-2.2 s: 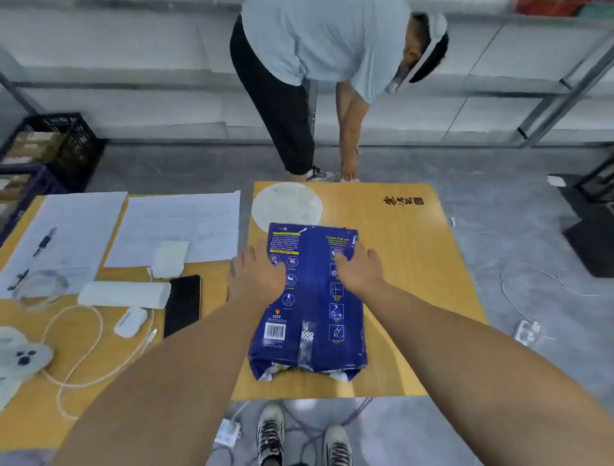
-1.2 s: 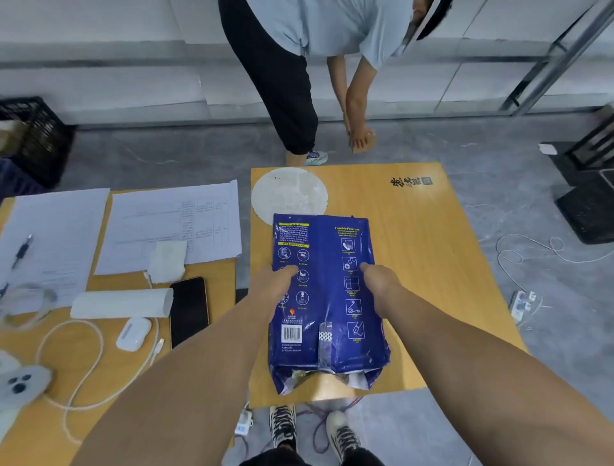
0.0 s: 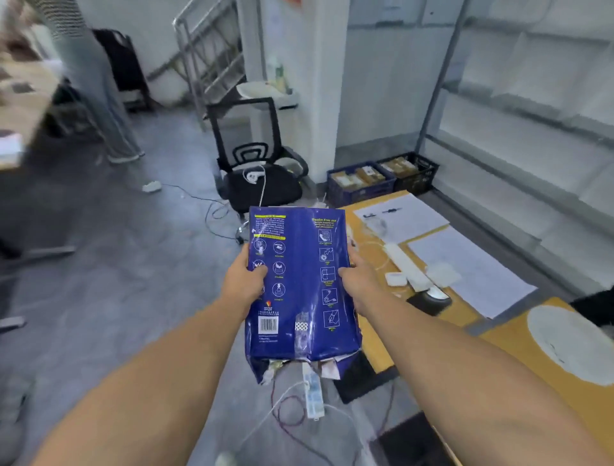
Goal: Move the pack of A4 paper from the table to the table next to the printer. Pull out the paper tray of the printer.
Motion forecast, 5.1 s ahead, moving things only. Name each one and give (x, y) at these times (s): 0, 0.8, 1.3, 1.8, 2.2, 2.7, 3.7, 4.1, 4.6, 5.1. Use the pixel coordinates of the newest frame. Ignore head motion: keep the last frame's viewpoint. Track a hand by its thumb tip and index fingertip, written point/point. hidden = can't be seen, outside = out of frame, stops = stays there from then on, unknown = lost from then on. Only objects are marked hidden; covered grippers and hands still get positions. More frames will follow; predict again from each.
blue pack of A4 paper: (301, 286) outside outside outside outside outside outside outside stops
left hand: (265, 266)/(263, 249) outside outside outside outside outside outside outside outside outside
right hand: (333, 264)/(334, 242) (38, 253)/(1, 231) outside outside outside outside outside outside outside outside

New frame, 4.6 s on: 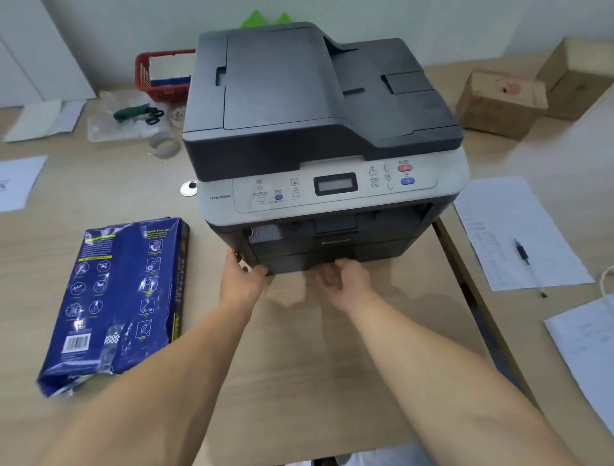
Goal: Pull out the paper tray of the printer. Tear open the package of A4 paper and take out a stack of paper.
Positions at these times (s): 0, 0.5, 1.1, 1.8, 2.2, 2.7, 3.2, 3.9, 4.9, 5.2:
black printer paper tray: (334, 258) (331, 257) (342, 273) (337, 270) (341, 295) (350, 326) (351, 334) (352, 322) stops
left hand: (264, 265)/(249, 249) (264, 270)/(253, 245) (254, 278)/(241, 267) (256, 281)/(242, 276) (261, 329)/(240, 320) (262, 402)/(251, 395) (261, 432)/(256, 427) (143, 409)/(138, 391) (103, 326)/(111, 320) (90, 338)/(103, 327)
right hand: (332, 265)/(330, 259) (329, 271)/(328, 261) (346, 284)/(339, 283) (414, 260)/(433, 251) (436, 313)/(447, 301) (463, 381)/(483, 361) (470, 405)/(491, 386) (252, 368)/(247, 336) (140, 339)/(143, 321) (132, 354)/(139, 333)

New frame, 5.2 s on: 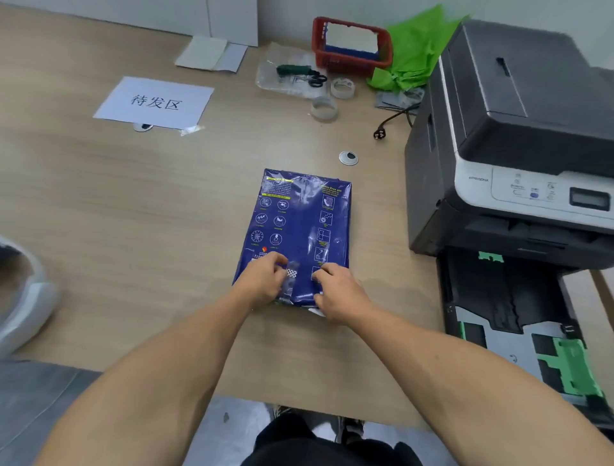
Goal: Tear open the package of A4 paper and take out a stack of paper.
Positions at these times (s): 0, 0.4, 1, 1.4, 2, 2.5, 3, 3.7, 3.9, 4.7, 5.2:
stack of white A4 sheets: hidden hidden hidden hidden (298, 298) (298, 298) (298, 298) (289, 282) (295, 304) (330, 414) outside
left hand: (281, 267)/(283, 260) (291, 261)/(289, 261) (291, 264)/(286, 260) (284, 323)/(278, 322) (291, 305)/(294, 300) (274, 295)/(286, 277) (249, 305)/(255, 291) (248, 294)/(255, 283) (253, 308)/(258, 302) (241, 326)/(246, 321) (244, 369)/(251, 353)
right hand: (316, 293)/(314, 276) (321, 293)/(320, 282) (320, 294)/(318, 278) (313, 301)/(312, 278) (329, 251)/(325, 249) (305, 315)/(302, 319) (317, 295)/(317, 289) (327, 288)/(328, 288) (318, 307)/(323, 304) (352, 349)/(342, 332) (359, 368)/(355, 358)

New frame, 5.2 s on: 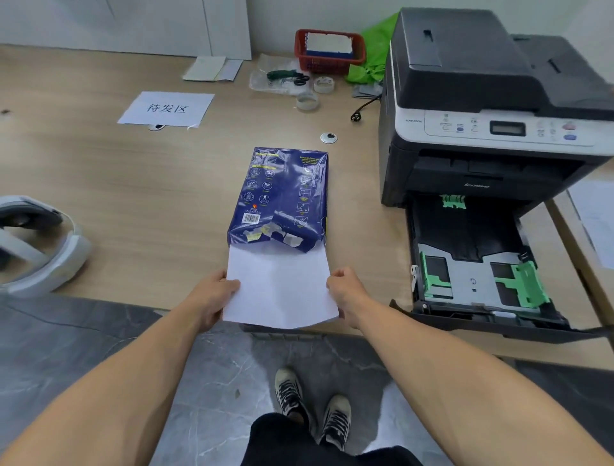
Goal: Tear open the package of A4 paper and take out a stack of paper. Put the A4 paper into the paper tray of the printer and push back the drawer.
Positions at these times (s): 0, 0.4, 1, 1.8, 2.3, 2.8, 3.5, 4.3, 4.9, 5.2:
stack of white A4 sheets: (280, 282) (273, 299) (286, 336) (462, 276) (536, 271) (518, 253) (489, 247) (486, 250) stops
left hand: (235, 289)/(242, 280) (230, 294)/(245, 290) (244, 312)/(257, 299) (388, 260)/(390, 231) (452, 263)/(453, 248) (453, 255)/(437, 234) (440, 253)/(429, 240) (430, 264)/(422, 254) (438, 261)/(427, 252) (433, 261)/(423, 251)
right hand: (329, 284)/(327, 279) (330, 298)/(313, 285) (364, 331)/(348, 310) (513, 297)/(496, 264) (573, 289)/(551, 261) (558, 278)/(544, 253) (531, 273)/(521, 253) (547, 282)/(537, 276) (540, 284)/(535, 285) (553, 277)/(539, 280)

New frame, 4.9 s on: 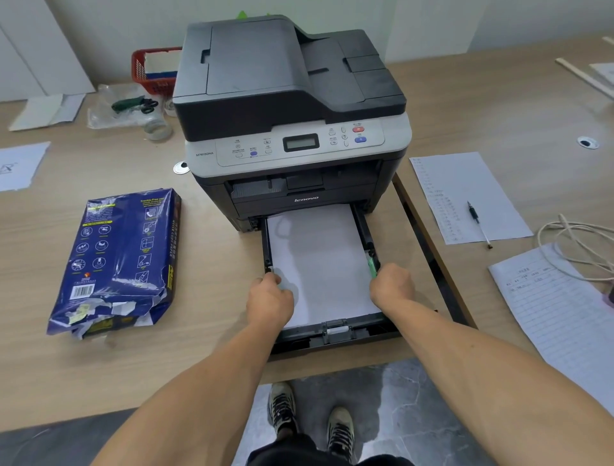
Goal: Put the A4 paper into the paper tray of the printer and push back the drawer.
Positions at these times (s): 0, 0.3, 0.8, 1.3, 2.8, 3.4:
black printer paper tray: (321, 283) (321, 283) (327, 289) (325, 286) (311, 218) (308, 212)
left hand: (279, 289)/(274, 278) (272, 291)/(270, 279) (251, 318)/(245, 323) (241, 332)/(231, 344) (244, 226)/(246, 227) (247, 222)/(246, 211)
right hand: (383, 282)/(381, 283) (388, 275)/(382, 278) (413, 299)/(414, 303) (426, 304)/(444, 295) (382, 203)/(373, 199) (371, 198)/(373, 193)

